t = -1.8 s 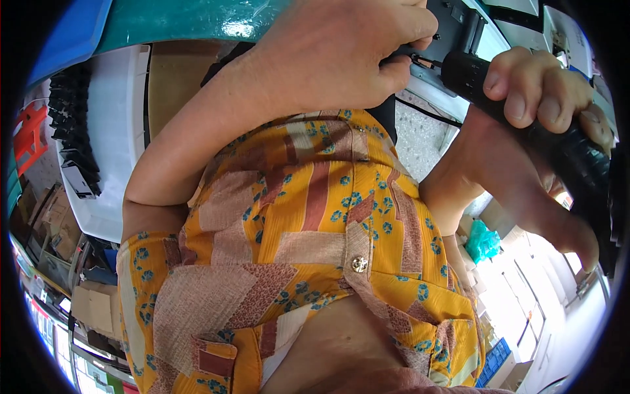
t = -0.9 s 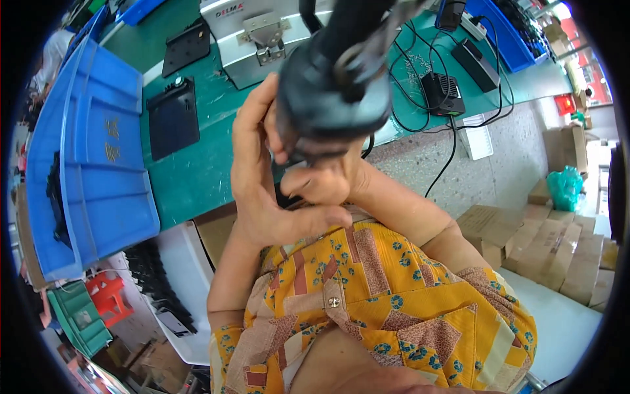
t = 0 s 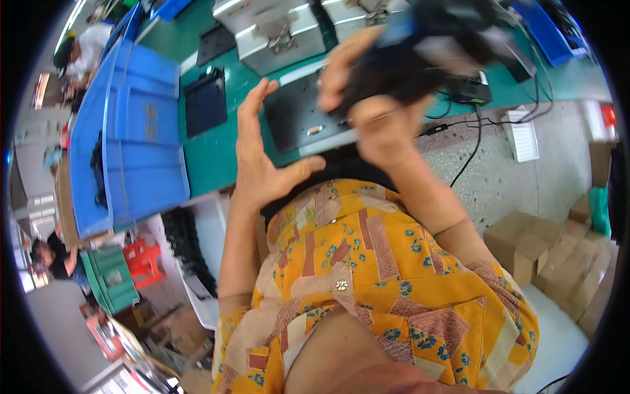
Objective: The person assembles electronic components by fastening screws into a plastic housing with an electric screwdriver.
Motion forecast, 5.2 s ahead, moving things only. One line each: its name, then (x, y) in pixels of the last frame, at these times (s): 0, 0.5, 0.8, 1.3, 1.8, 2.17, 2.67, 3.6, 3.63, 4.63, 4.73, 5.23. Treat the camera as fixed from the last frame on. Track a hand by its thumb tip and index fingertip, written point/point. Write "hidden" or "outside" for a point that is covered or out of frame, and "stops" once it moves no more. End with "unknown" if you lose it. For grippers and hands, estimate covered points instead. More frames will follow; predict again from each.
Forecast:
black electric screwdriver: (413, 61) (431, 56) (435, 54) (440, 58) (430, 59) (448, 46) (400, 55) (420, 28) (418, 26) (421, 24) stops
black plastic housing plate: (305, 113) (313, 111) (315, 112) (310, 117) (305, 111) (294, 137) (217, 296) (209, 273) (209, 277) (205, 278) stops
left hand: (326, 165)/(266, 81) (316, 142)/(280, 67) (309, 139)/(280, 71) (310, 137)/(274, 68) (290, 116)/(274, 94) (265, 154)/(266, 143) (210, 308)/(214, 307) (217, 291)/(217, 290) (217, 295)/(218, 295) (207, 292)/(212, 296) stops
right hand: (373, 85)/(349, 54) (478, 65)/(414, 26) (491, 63)/(427, 27) (512, 76)/(444, 35) (508, 83)/(429, 26) (472, 32)/(438, 26) outside/(403, 1) outside outside outside stops

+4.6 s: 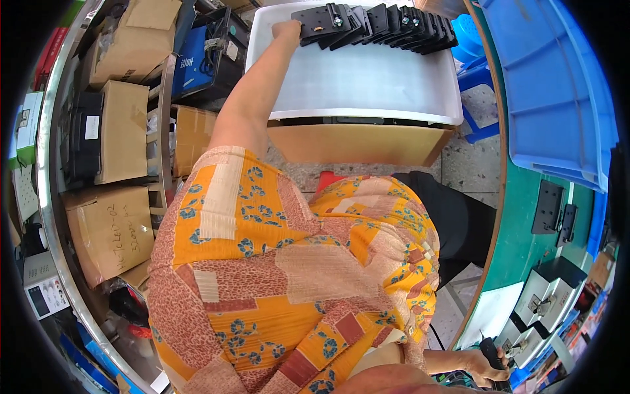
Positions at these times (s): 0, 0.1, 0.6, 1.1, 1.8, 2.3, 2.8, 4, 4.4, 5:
black electric screwdriver: (492, 356) (492, 357) (492, 356) (484, 378) (478, 375) (480, 371) (491, 363) (479, 361) (470, 362) (462, 362)
black plastic housing plate: (320, 23) (322, 22) (325, 22) (307, 31) (347, 27) (347, 27) hidden hidden hidden hidden
left hand: (300, 20)/(291, 24) (305, 23)/(292, 28) (305, 22)/(295, 28) (288, 29)/(286, 36) (531, 220)/(539, 223) unknown
right hand: (511, 371)/(506, 365) (510, 372)/(506, 366) (509, 371)/(505, 366) (490, 381)/(495, 373) (473, 389)/(490, 371) (484, 380)/(492, 367) (501, 377)/(499, 365) (486, 371)/(485, 370) (474, 368)/(475, 368) (462, 365)/(469, 372)

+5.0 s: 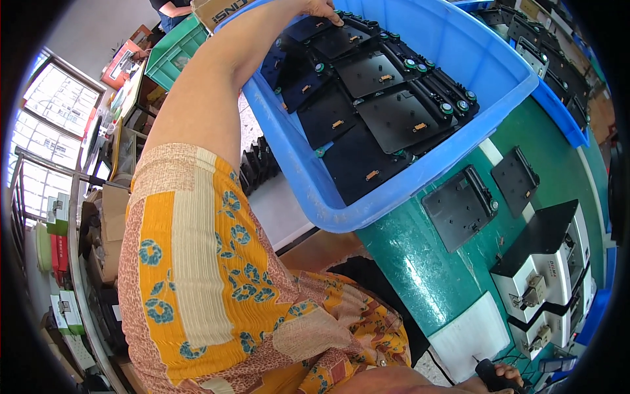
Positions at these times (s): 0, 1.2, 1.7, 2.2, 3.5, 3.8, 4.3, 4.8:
left hand: (339, 25)/(330, 16) (333, 23)/(328, 14) (335, 23)/(330, 14) (333, 22)/(332, 15) (339, 13)/(339, 10) (338, 10)/(336, 9) (327, 1)/(324, 2) outside
right hand: (495, 381)/(511, 380) outside/(516, 380) outside/(515, 382) outside/(516, 379) outside/(517, 382) outside/(517, 382) outside/(517, 376) (502, 392)/(517, 372)

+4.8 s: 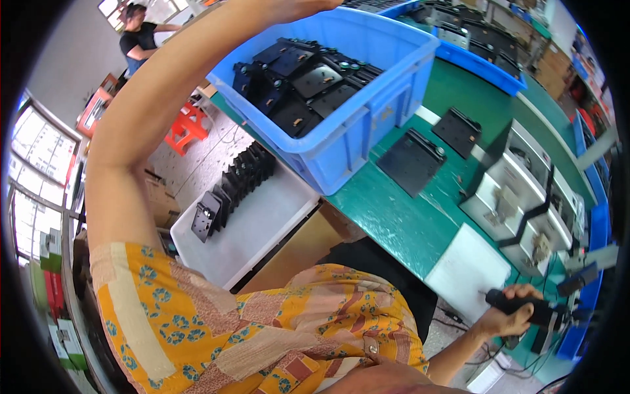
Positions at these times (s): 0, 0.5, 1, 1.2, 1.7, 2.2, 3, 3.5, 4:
left hand: outside (512, 234)/(524, 229) (464, 283)/(477, 270) (462, 286)/(470, 274) (445, 282)/(462, 271) (451, 292)/(470, 284) (446, 290)/(465, 283) (486, 286)/(485, 275) (480, 277)/(477, 274)
right hand: (528, 308)/(534, 289) (528, 288)/(533, 277) (528, 294)/(532, 288) (527, 294)/(531, 285) (527, 301)/(531, 280) (532, 327)/(535, 286) (531, 335)/(536, 291) (537, 317)/(535, 281) (538, 317)/(537, 283)

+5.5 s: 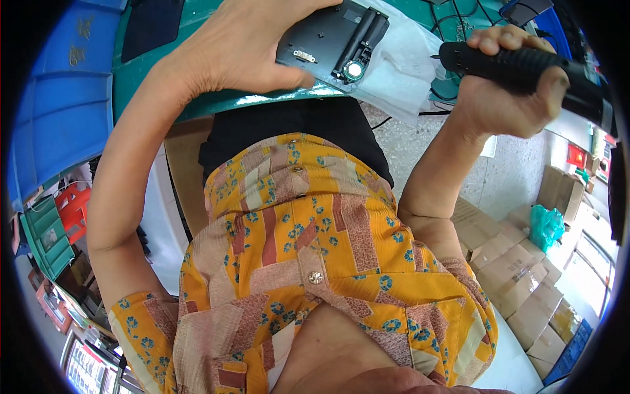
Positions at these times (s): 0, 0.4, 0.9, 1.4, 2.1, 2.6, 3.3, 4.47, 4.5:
black electric screwdriver: (527, 73) (495, 21) (538, 48) (516, 70) (513, 76) (511, 93) (504, 76) (514, 71) (513, 70)
black plastic housing plate: (327, 41) (294, 42) (274, 46) (275, 43) (316, 34) (317, 38) (312, 33) (292, 44) (292, 44)
left hand: (303, 79)/outside (276, 83)/outside (247, 86)/(264, 6) (249, 79)/(270, 1) (306, 70)/outside (288, 85)/(319, 3) (301, 28)/outside (377, 28)/(381, 18) (378, 25)/(383, 18)
right hand: (559, 95)/(529, 41) (515, 27)/outside (579, 54)/(546, 22) (554, 91)/(519, 28) (548, 121)/(513, 40) (561, 194)/(542, 73) (559, 169)/(529, 50) (509, 88)/(511, 45) (506, 87)/(511, 47)

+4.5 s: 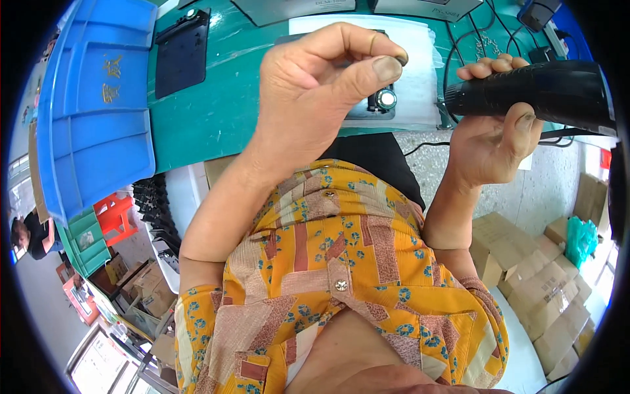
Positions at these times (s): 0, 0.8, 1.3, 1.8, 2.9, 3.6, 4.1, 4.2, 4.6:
black electric screwdriver: (532, 95) (558, 108) (567, 121) (568, 136) (512, 106) (513, 112) (506, 112) (506, 114) (516, 123)
black plastic housing plate: (371, 100) (371, 100) (371, 100) (371, 100) (337, 89) (330, 68) stops
small round magnet: (402, 60) (452, 96) (473, 116) (484, 129) hidden hidden hidden hidden hidden
left hand: (392, 69)/(397, 60) (443, 110)/(447, 100) (451, 127)/(452, 120) (452, 143)/(454, 136) (330, 120)/(320, 37) (365, 115)/(378, 99) (376, 110)/(387, 103) (377, 109)/(385, 106) (350, 113)/(361, 104)

